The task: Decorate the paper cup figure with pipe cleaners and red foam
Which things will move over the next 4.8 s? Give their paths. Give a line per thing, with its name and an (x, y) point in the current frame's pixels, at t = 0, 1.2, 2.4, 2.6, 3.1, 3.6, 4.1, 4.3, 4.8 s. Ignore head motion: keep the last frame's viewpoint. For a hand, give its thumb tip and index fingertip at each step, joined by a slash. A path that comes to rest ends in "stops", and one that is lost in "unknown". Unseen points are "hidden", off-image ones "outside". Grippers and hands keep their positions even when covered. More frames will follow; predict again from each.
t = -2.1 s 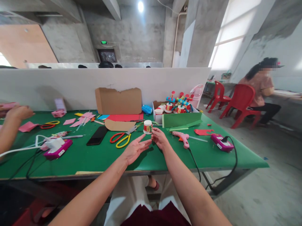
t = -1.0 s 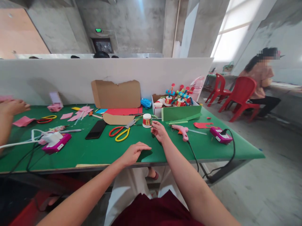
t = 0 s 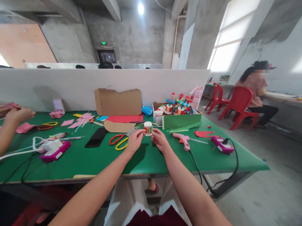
pink hot glue gun: (183, 139) (183, 139) (184, 136) (185, 131) (177, 132) (164, 133) stops
left hand: (144, 134)/(147, 131) (149, 133)/(147, 132) (151, 135)/(149, 134) stops
right hand: (151, 132)/(153, 130) (152, 129)/(154, 132) (185, 140)/(187, 142) (186, 136)/(187, 137) (178, 132)/(174, 137) (163, 136)/(164, 139) (161, 137)/(163, 141) stops

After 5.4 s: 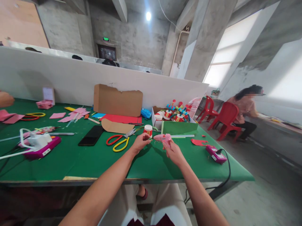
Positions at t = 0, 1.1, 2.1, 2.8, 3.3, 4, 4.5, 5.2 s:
pink hot glue gun: (164, 138) (164, 138) (168, 139) (180, 145) (180, 147) stops
short green pipe cleaner coil: (151, 139) (151, 139) (150, 137) (148, 136) (142, 115) (148, 123) (147, 124) (147, 125)
left hand: (152, 141)/(150, 139) (152, 142)/(150, 139) (152, 139)/(150, 136) (149, 136)/(146, 134) (143, 115)/(141, 114) (146, 123)/(149, 123) (145, 125)/(147, 125) (146, 126)/(148, 126)
right hand: (163, 142)/(162, 145) (163, 142)/(162, 147) (166, 140)/(165, 141) (180, 144)/(183, 152) (152, 134)/(151, 131) (142, 135)/(148, 133) stops

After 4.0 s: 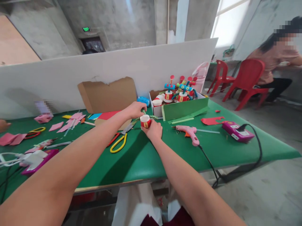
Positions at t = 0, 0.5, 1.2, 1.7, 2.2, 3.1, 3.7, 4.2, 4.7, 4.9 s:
left hand: (142, 114)/(145, 113) (142, 116)/(145, 115) (143, 117)/(146, 116) (143, 117)/(146, 116) (143, 116)/(146, 112) (138, 119)/(146, 116) (139, 119)/(145, 118) (140, 119)/(146, 120) stops

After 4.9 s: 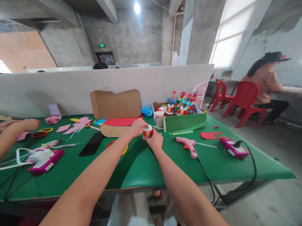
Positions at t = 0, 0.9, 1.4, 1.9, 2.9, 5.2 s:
left hand: (144, 126)/(148, 128) (134, 129)/(139, 126) (138, 129)/(141, 125) (149, 133)/(145, 124) (150, 132)/(147, 127) (141, 133)/(148, 126)
right hand: (144, 136)/(150, 134) (142, 137)/(152, 134) (151, 127)/(149, 123) (150, 126)/(146, 118) (148, 126)/(146, 120) unknown

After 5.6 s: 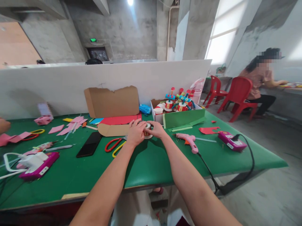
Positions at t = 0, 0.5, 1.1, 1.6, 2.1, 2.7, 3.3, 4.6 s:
left hand: (142, 131)/(149, 123) (142, 131)/(149, 124) (140, 130)/(144, 120) (136, 129)/(142, 123) (139, 130)/(144, 123) (148, 129)/(145, 123) (148, 129)/(145, 123) (143, 125)/(142, 120)
right hand: (144, 130)/(144, 123) (144, 129)/(144, 123) (144, 130)/(144, 122) (150, 122)/(149, 122) (147, 123)/(146, 119) (146, 123)/(146, 122) (145, 123)/(145, 122) (157, 118)/(155, 122)

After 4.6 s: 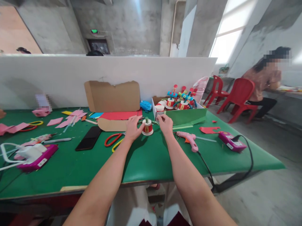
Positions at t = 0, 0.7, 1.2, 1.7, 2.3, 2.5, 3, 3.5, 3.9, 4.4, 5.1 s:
left hand: (144, 122)/(143, 116) (144, 119)/(146, 117) (146, 118)/(147, 117) (145, 118)/(146, 119) (144, 116)/(145, 116) (134, 115)/(136, 115) (136, 121)/(139, 120) (135, 121)/(138, 119) (135, 122)/(139, 119) (135, 123)/(140, 121) (136, 124)/(143, 123)
right hand: (158, 115)/(156, 119) (152, 119)/(151, 121) (153, 119)/(151, 120) (153, 119)/(151, 121) (154, 119)/(152, 120) (157, 118)/(154, 119) (158, 117)/(155, 119) (164, 113)/(160, 118) (169, 111)/(161, 118) (141, 127)/(136, 136) (136, 129)/(136, 140)

